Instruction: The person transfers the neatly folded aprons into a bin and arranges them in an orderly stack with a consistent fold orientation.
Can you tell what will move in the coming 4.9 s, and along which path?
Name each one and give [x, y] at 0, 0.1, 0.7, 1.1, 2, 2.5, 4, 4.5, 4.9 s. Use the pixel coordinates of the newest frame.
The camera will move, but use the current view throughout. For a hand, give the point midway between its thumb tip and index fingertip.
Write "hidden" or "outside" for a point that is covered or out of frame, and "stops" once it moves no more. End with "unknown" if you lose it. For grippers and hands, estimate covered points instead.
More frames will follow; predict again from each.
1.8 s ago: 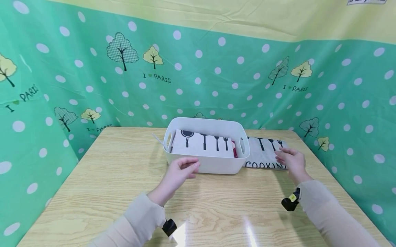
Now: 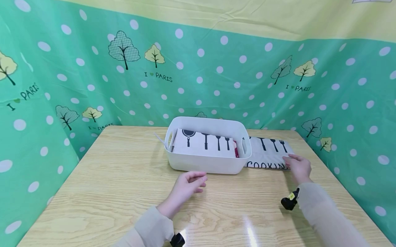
folded white apron with utensil print: [270, 152] [270, 152] [270, 153] [269, 153] [270, 154] [271, 155] [274, 164] [276, 167] [278, 169]
left hand: [204, 177] [204, 178] [206, 181] [207, 183] [210, 185] [211, 186] [216, 188] stops
right hand: [287, 156] [287, 156] [291, 157] [295, 158] [298, 166] [299, 169] [306, 180] [307, 183] [309, 185]

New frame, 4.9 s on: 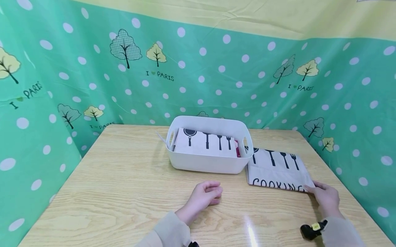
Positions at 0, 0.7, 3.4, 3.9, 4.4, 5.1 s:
folded white apron with utensil print: [279, 169] [280, 174] hidden [282, 198] [278, 203] [269, 205]
left hand: [219, 189] [219, 189] [226, 196] stops

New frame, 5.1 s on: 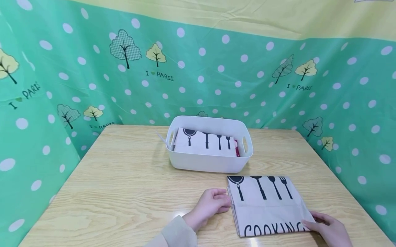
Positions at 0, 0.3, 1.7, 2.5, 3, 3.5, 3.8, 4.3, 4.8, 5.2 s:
folded white apron with utensil print: [269, 204] [265, 202] [254, 206] [248, 208] [242, 206] [237, 205] [236, 205] [233, 204] [231, 204] [228, 203]
left hand: [227, 198] [225, 195] [220, 192] [216, 196] [213, 195] [207, 194] [205, 194] [202, 194] [199, 193] [195, 192]
right hand: [307, 220] [303, 220] [291, 212] [281, 208] [269, 206] [264, 205] [262, 205] [261, 204] [258, 201] [256, 201]

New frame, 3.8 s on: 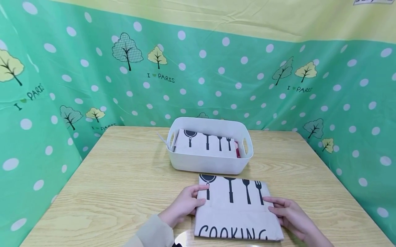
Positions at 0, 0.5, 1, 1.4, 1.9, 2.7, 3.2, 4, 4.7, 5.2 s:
folded white apron with utensil print: [236, 206] [234, 205] [231, 205] [228, 204] [225, 202] [221, 195] [219, 187] [217, 169] [214, 155] [213, 144]
left hand: [205, 195] [203, 195] [199, 193] [195, 193] [191, 190] [182, 183] [180, 175] [176, 160] [175, 146] [177, 136]
right hand: [263, 206] [261, 205] [258, 202] [256, 202] [255, 199] [253, 192] [255, 185] [253, 166] [250, 152] [248, 140]

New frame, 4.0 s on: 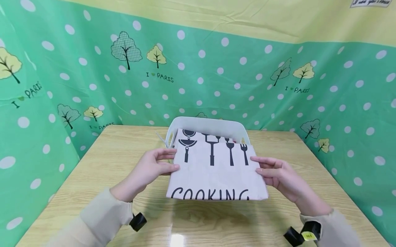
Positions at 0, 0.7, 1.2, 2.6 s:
folded white apron with utensil print: [216, 169] [213, 155] [212, 144] [209, 136]
left hand: [175, 160] [174, 146] [176, 136] [178, 128]
right hand: [252, 165] [248, 152] [247, 140] [239, 133]

